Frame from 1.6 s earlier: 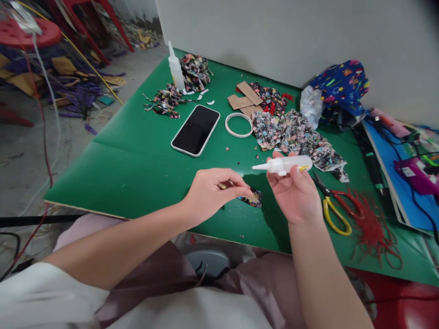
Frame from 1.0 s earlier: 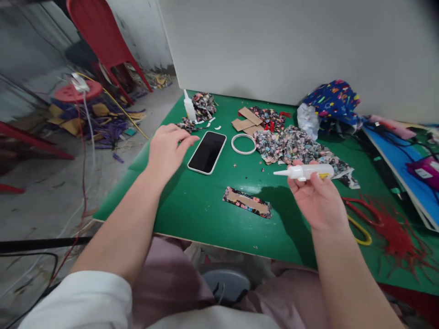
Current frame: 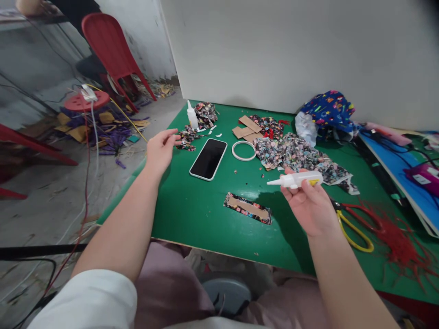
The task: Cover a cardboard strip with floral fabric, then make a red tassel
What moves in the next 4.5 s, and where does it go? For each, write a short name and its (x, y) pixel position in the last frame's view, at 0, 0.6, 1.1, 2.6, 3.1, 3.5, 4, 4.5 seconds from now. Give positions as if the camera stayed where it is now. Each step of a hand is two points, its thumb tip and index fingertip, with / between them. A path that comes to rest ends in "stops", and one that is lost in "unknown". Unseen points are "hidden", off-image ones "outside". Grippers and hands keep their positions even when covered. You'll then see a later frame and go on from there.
white glue bottle with yellow label: (300, 180) (297, 181) (296, 182) (292, 182) (296, 183) (313, 193) (308, 200) (300, 195)
cardboard strip wrapped in floral fabric: (248, 208) (248, 208) (248, 208) (248, 208) (248, 208) (253, 209) (258, 214) (254, 214)
left hand: (176, 138)/(178, 132) (173, 145)/(178, 139) (180, 153)/(179, 153) (184, 166)/(182, 176) (166, 138)/(175, 150) (241, 208)/(245, 192) (256, 223)/(252, 210) (259, 234)/(262, 232)
right hand: (303, 179)/(302, 170) (299, 179)/(299, 171) (298, 179)/(298, 172) (294, 181)/(294, 175) (297, 180)/(296, 173) (301, 183)/(304, 185) (306, 189)/(295, 197) (301, 183)/(290, 194)

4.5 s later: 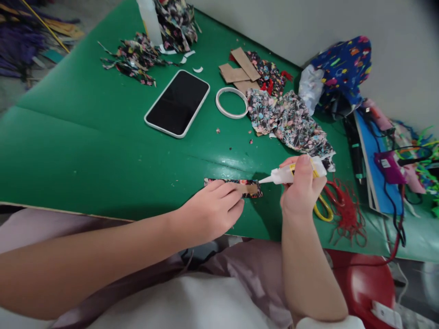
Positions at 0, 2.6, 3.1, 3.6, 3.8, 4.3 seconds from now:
white glue bottle with yellow label: (297, 171) (289, 171) (287, 170) (287, 173) (293, 173) (288, 175)
right hand: (306, 156)/(284, 168) (290, 151)/(286, 160) (287, 156)/(279, 156) (292, 157)/(278, 164) (298, 156)/(285, 163) (299, 149)/(284, 160)

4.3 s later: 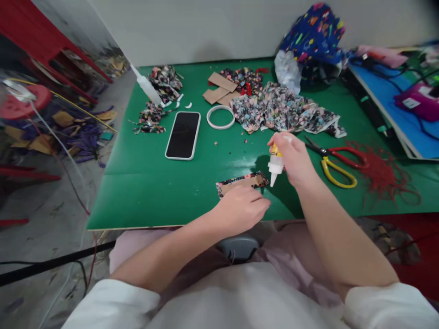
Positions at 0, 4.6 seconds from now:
white glue bottle with yellow label: (277, 157) (237, 159)
left hand: (267, 208)/(268, 208) (246, 171)/(234, 124)
right hand: (275, 134)/(271, 146) (314, 124)/(299, 117)

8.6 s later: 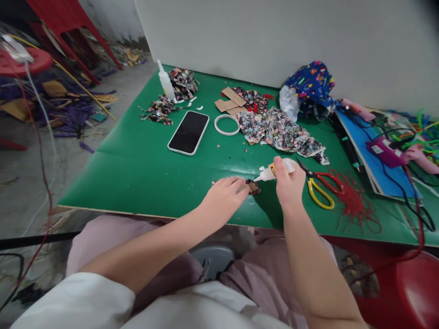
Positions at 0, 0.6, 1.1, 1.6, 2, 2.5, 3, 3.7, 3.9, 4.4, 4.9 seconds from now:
white glue bottle with yellow label: (276, 170) (275, 170) (275, 170) (275, 170) (275, 171) (274, 172) (274, 177) (276, 177) (274, 181) stops
right hand: (276, 158)/(273, 170) (275, 157)/(275, 172) (274, 157)/(273, 171) (274, 157)/(273, 171) (274, 157)/(273, 170) (271, 159)/(274, 174) (268, 167)/(271, 178) (270, 168)/(271, 175) (266, 173)/(269, 180) (263, 174)/(266, 178) (262, 175)/(266, 180)

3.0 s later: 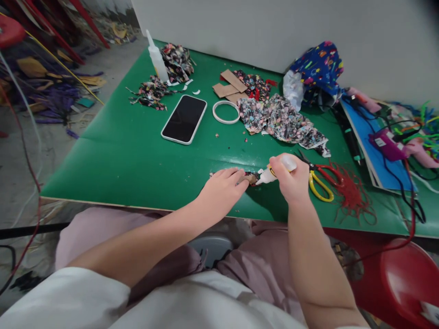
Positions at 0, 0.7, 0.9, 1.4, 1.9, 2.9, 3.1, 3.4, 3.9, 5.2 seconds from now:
right hand: (271, 158)/(273, 170) (272, 159)/(273, 167) (268, 164)/(270, 172) (265, 166)/(268, 170) (264, 167)/(267, 172) (270, 157)/(272, 161) (265, 159)/(268, 164) stops

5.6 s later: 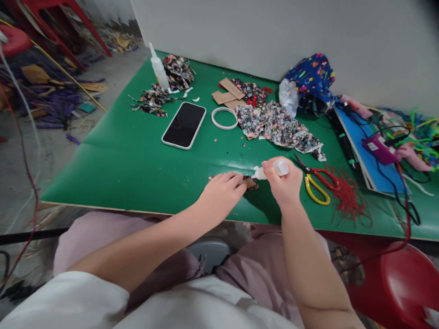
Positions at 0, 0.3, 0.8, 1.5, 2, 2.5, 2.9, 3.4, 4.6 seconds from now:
white glue bottle with yellow label: (271, 170) (272, 171) (271, 175) (270, 169) (270, 173) (270, 177) (270, 179) (270, 173) (268, 175)
right hand: (263, 162)/(266, 169) (264, 162)/(267, 171) (261, 166)/(267, 176) (262, 163)/(265, 167) (261, 166)/(265, 174) (258, 172)/(265, 179) (258, 175)/(264, 181) (259, 169)/(263, 173) (257, 169)/(263, 175)

